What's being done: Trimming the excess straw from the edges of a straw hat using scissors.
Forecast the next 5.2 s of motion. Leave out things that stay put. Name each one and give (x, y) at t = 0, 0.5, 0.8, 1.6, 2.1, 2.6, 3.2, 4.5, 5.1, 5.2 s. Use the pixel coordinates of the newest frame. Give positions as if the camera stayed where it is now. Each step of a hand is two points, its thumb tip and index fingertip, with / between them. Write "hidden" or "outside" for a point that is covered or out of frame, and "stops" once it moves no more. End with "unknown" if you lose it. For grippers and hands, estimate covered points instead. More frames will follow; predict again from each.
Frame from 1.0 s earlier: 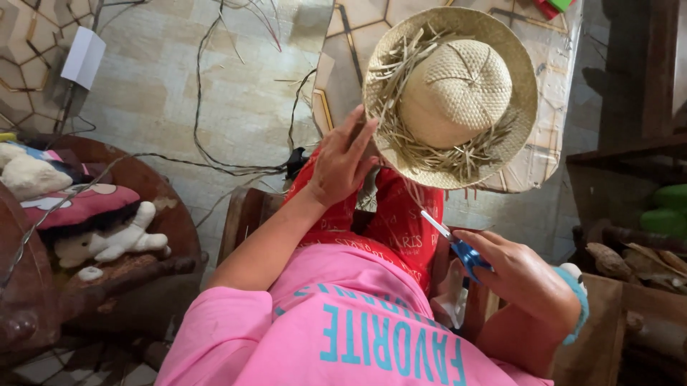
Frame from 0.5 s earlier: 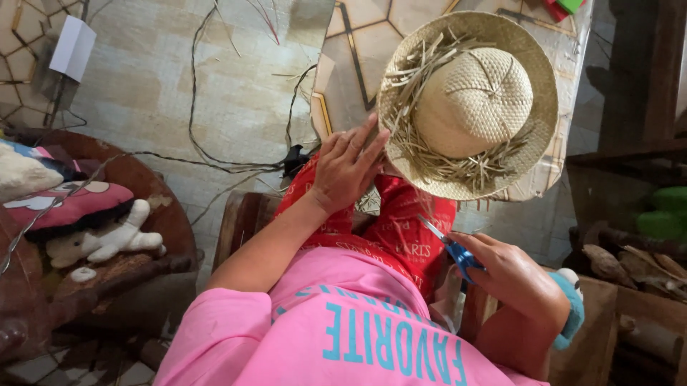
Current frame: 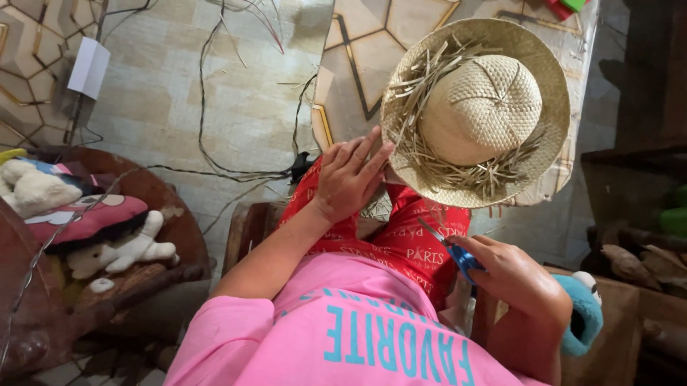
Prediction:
woven straw hat: (478, 110) (477, 118) (476, 120) (469, 111) (466, 120) (466, 120) (466, 120) (466, 120) (447, 131) (445, 131)
blue-handled scissors: (453, 250) (449, 253) (447, 254) (436, 249) (438, 250) (438, 250) (441, 250) (442, 246) (434, 236) (431, 234)
left hand: (384, 168)/(393, 146) (384, 169)/(392, 142) (385, 169)/(389, 140) (381, 169)/(387, 140) (389, 189)/(397, 169) (379, 204)/(389, 181) (401, 232)/(404, 183) (412, 206)/(419, 189) (403, 192)/(402, 180) (401, 190)/(400, 180)
right hand: (474, 272)/(451, 239) (464, 276)/(448, 239) (463, 279)/(446, 242) (455, 270)/(442, 243) (453, 272)/(438, 241) (455, 271)/(437, 237) (456, 271)/(440, 237) (455, 277)/(445, 241) (443, 274)/(429, 235) (437, 268)/(425, 229)

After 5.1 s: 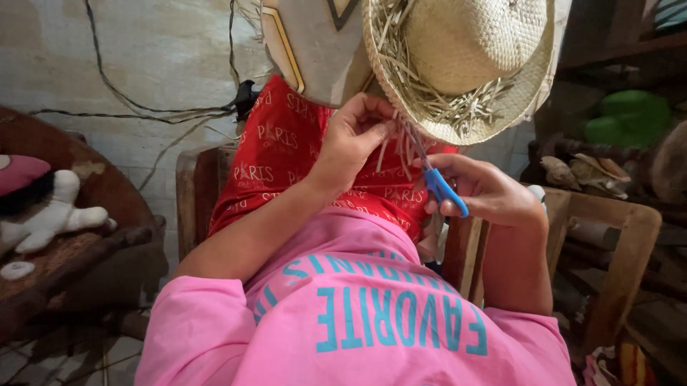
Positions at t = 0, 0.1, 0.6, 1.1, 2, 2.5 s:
woven straw hat: (464, 41) (461, 40) (454, 39) (446, 38) stops
blue-handled scissors: (430, 174) (428, 172) (430, 158) (432, 146) (447, 158) (433, 162)
right hand: (443, 214)/(424, 173) (436, 208)/(419, 166) (434, 194)/(421, 151) (441, 181)/(426, 145) (461, 188)/(444, 154) (444, 200)/(424, 162)

